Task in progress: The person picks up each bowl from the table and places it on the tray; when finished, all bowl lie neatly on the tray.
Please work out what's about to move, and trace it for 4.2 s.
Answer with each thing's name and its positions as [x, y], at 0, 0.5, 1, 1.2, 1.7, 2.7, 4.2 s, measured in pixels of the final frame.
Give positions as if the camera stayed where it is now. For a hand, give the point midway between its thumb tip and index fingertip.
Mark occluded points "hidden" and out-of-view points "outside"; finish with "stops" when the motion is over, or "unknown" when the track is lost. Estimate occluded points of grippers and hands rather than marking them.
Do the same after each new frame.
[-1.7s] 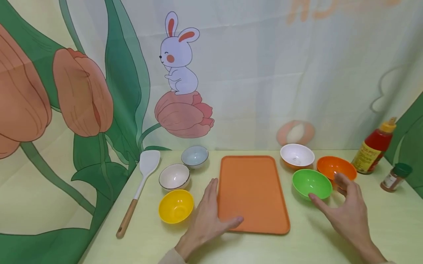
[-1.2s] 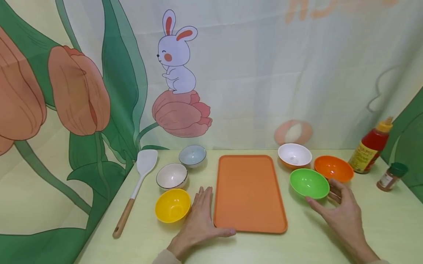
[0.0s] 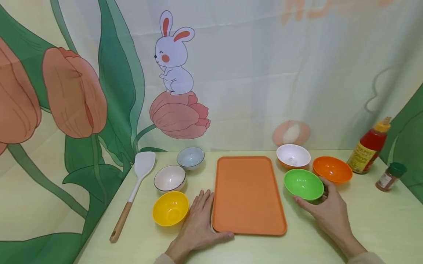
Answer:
green plastic bowl: [303, 185] [289, 176] [265, 163] [259, 159] [243, 155] [225, 154] [226, 158]
right hand: [300, 182] [286, 174] [265, 162] [259, 159] [243, 154] [226, 152] [233, 148]

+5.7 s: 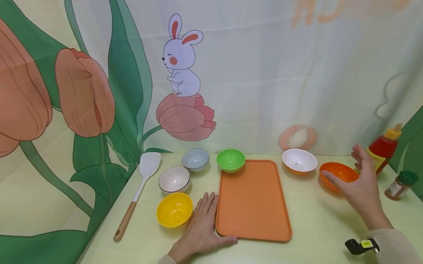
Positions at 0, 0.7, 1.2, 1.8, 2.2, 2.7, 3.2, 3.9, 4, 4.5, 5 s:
orange plastic bowl: [338, 177] [340, 177] [340, 177] [338, 168] [326, 162] [305, 155] [278, 152] [267, 157] [266, 158] [262, 160] [261, 162]
right hand: [331, 157] [336, 170] [334, 172] [331, 164] [320, 159] [300, 152] [275, 149] [264, 154] [263, 155] [260, 157] [260, 159]

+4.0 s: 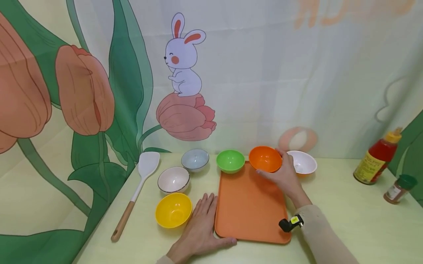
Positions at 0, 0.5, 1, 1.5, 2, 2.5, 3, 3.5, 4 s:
right hand: [263, 156] [260, 158] [260, 160] [261, 157] [268, 148] [295, 142] [301, 152] [294, 162] [295, 162]

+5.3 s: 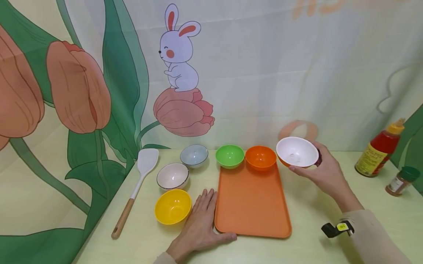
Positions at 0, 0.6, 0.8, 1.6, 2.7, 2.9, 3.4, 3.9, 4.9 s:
white bowl with orange outside: [297, 153] [281, 167] [275, 173] [266, 183] stops
right hand: [293, 152] [279, 167] [273, 172] [265, 179] [280, 178] [280, 187] [277, 206] stops

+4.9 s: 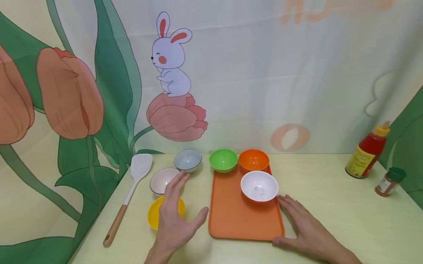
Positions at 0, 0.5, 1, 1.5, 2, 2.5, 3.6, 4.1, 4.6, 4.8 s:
yellow plastic bowl: [166, 213] [166, 213] [166, 212] [166, 213] [170, 212] [191, 199] [223, 183] stops
left hand: [200, 187] [166, 191] [166, 205] [168, 206] [172, 205] [191, 193] [220, 178] [220, 178] [216, 171] [209, 163]

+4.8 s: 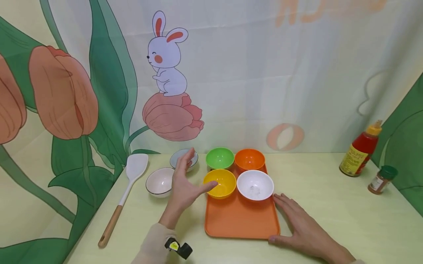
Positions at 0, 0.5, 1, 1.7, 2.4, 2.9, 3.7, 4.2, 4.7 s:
cream ceramic bowl with dark rim: [161, 182] [161, 182] [161, 182] [162, 182] [161, 182] [162, 182] [170, 173] [197, 172] [222, 186]
left hand: [205, 162] [184, 155] [175, 160] [164, 175] [165, 178] [165, 178] [174, 169] [197, 169] [221, 181]

